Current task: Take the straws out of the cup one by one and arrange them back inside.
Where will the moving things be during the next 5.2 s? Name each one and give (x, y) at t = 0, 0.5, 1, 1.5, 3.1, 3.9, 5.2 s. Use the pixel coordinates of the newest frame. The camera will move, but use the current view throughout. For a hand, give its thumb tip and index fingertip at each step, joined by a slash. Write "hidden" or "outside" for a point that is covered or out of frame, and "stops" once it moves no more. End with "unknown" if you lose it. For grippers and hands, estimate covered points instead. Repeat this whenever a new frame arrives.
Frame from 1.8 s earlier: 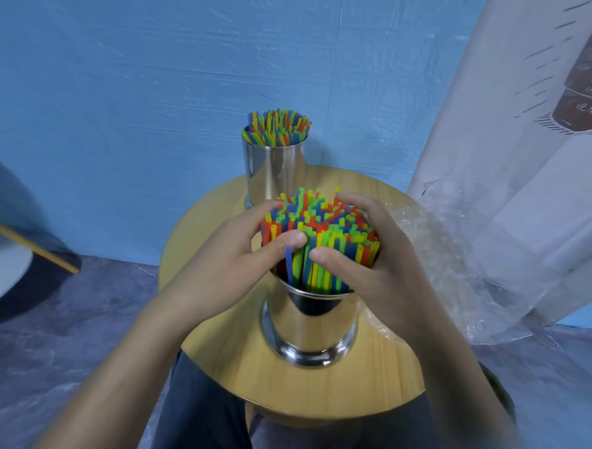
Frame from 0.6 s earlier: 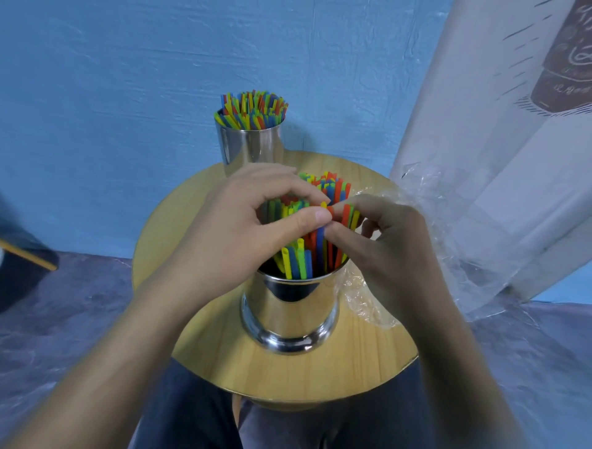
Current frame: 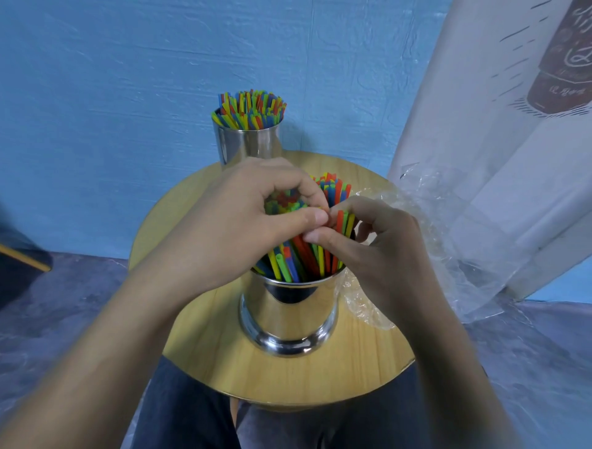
yellow straw: hidden (306, 223) (316, 221) (320, 226) (397, 201) (346, 309) (346, 309)
red straw: hidden (310, 218) (322, 222) (326, 226) hidden hidden hidden
left hand: (331, 212)/(330, 214) (303, 162)/(307, 152) (318, 185)/(317, 153) (323, 192)/(333, 172) (254, 186)/(259, 170) (312, 205)/(323, 207) (225, 117)/(228, 109)
right hand: (313, 229)/(322, 234) (320, 217)/(317, 207) (320, 226)/(323, 231) (322, 235)/(331, 231) (441, 161)/(428, 162) (356, 180)/(330, 202) (355, 196)/(335, 193)

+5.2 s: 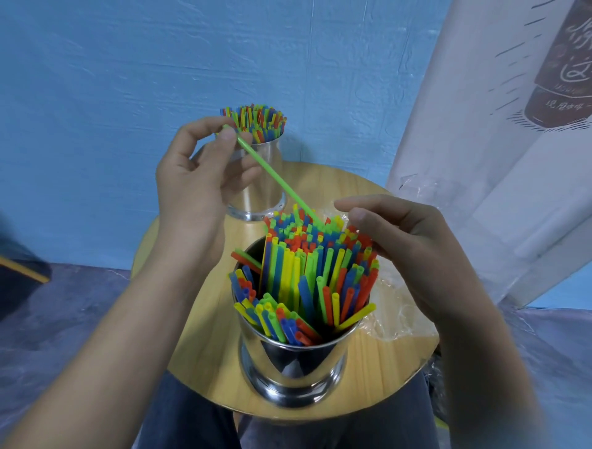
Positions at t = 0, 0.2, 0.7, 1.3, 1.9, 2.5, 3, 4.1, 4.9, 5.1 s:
green straw: (276, 177) (283, 176) (394, 169) (373, 204) hidden hidden hidden hidden hidden hidden
green straw: hidden hidden hidden hidden (305, 208) (254, 164) (269, 186) (379, 216) hidden hidden
red straw: hidden hidden hidden hidden hidden hidden hidden (311, 219) (243, 154) (255, 147)
left hand: (229, 135)/(232, 127) (206, 140)/(207, 141) (286, 202)/(278, 201) (300, 224)/(306, 218) (304, 196)/(309, 195) (201, 110)/(198, 108) (194, 144)/(195, 145) (312, 218)/(317, 223) (174, 90)/(176, 79) (162, 105)/(161, 107)
right hand: (356, 211)/(337, 208) (355, 210)/(338, 214) (444, 163)/(438, 168) (387, 185)/(384, 188) (351, 206)/(342, 229) (348, 209)/(333, 206) (346, 212)/(333, 212) (396, 188)/(388, 170) (343, 224)/(338, 227) (348, 214)/(342, 198)

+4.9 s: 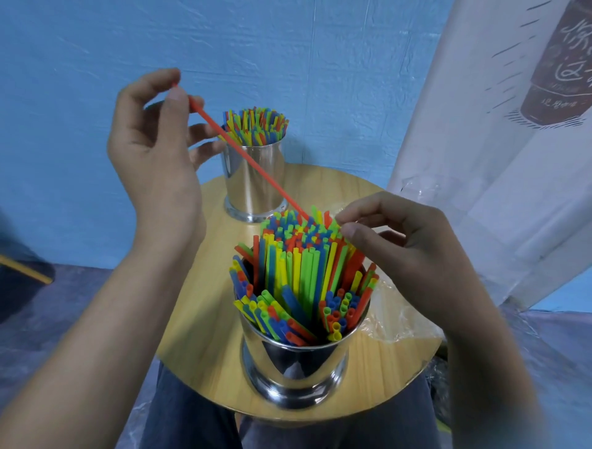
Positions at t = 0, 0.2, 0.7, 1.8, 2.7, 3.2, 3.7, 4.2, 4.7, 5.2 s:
red straw: (246, 156) (257, 150) (427, 170) hidden hidden hidden hidden hidden hidden hidden
green and red straw pair: hidden hidden hidden hidden (260, 150) (365, 176) (415, 209) hidden hidden hidden
yellow straw: hidden hidden hidden hidden hidden hidden hidden (310, 194) (311, 173) (427, 201)
left hand: (179, 94)/(180, 83) (166, 109)/(165, 110) (294, 190)/(300, 178) (328, 206)/(327, 213) (179, 97)/(190, 99) (253, 176)/(263, 183) (330, 217)/(344, 213) (300, 153)/(308, 147) (219, 126)/(227, 132) (321, 209)/(334, 201)
right hand: (345, 226)/(339, 229) (349, 216)/(343, 200) (481, 156)/(469, 159) (361, 220)/(348, 224) (335, 204)/(323, 197) (399, 169)/(373, 166) (439, 166)/(421, 189) (371, 203)/(344, 219) (365, 206)/(352, 199) (479, 173)/(464, 188)

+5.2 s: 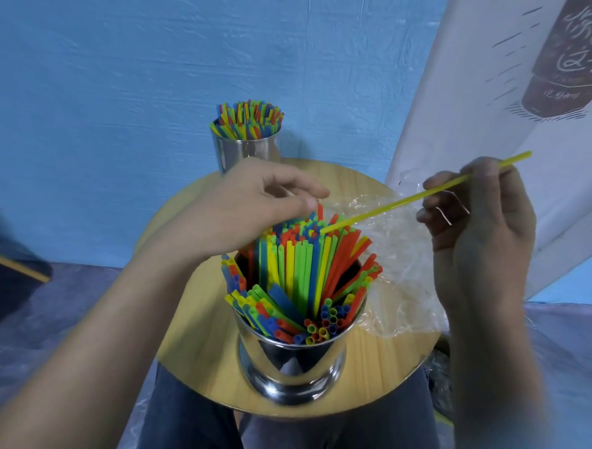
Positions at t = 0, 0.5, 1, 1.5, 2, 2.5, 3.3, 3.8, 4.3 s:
yellow straw: (426, 193) (434, 197) (345, 261) (345, 261) (345, 261) (345, 261) hidden hidden hidden
red straw: hidden hidden (288, 158) (336, 207) (355, 192) (447, 203) hidden hidden hidden
pair of blue straws: hidden hidden hidden hidden hidden hidden (291, 187) (264, 145) (361, 184)
left hand: (317, 203)/(330, 195) (329, 208)/(332, 209) (207, 83)/(214, 88) (255, 151)/(260, 158) (255, 167)/(261, 171) (298, 217)/(308, 218) (288, 140)/(297, 135) (189, 71)/(204, 70) (257, 181)/(264, 177)
right hand: (478, 164)/(463, 180) (485, 159)/(468, 174) (359, 210)/(353, 198) (397, 189)/(384, 184) (403, 194)/(394, 197) (484, 168)/(457, 194) (350, 215)/(333, 213) (317, 214)/(307, 197) (401, 182)/(386, 185)

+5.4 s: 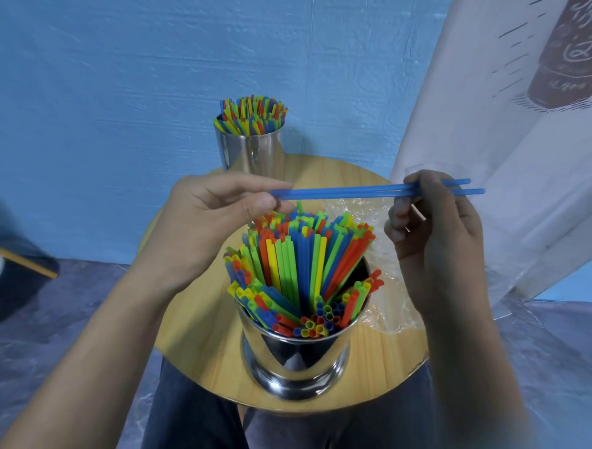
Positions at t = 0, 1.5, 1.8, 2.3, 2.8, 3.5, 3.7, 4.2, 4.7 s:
pair of blue straws: (375, 192) (347, 267) (347, 267) hidden hidden hidden hidden hidden hidden
yellow straw: hidden hidden hidden (285, 194) (261, 144) (287, 183) (334, 176) (395, 223) (337, 270)
left hand: (270, 195)/(291, 178) (273, 214)/(291, 206) (265, 216)/(287, 214) (285, 162)/(294, 159) (168, 105)/(175, 109) (194, 157)/(200, 156) (229, 171)/(235, 172) (270, 203)/(285, 214) (282, 185)/(284, 203)
right hand: (417, 177)/(405, 185) (369, 202)/(351, 222) (365, 215)/(348, 213) (357, 204)/(351, 215) (356, 202)/(345, 186) (386, 201)/(367, 193) (410, 186)/(397, 177) (434, 173)/(420, 178) (351, 216)/(346, 212)

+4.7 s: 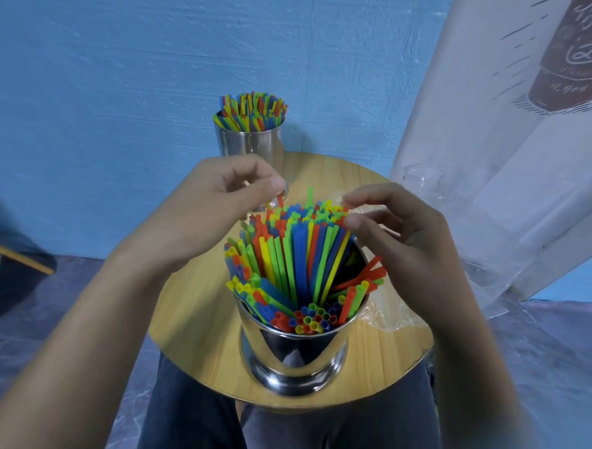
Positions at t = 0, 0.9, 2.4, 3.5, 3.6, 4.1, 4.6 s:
red straw: (280, 204) (243, 143) hidden hidden hidden hidden hidden
green straw: hidden (323, 199) hidden (367, 192) (373, 197) (406, 191) (359, 228)
left hand: (283, 181)/(284, 199) (147, 86)/(164, 101) unknown
right hand: (351, 213)/(346, 208) (341, 202)/(330, 190) unknown

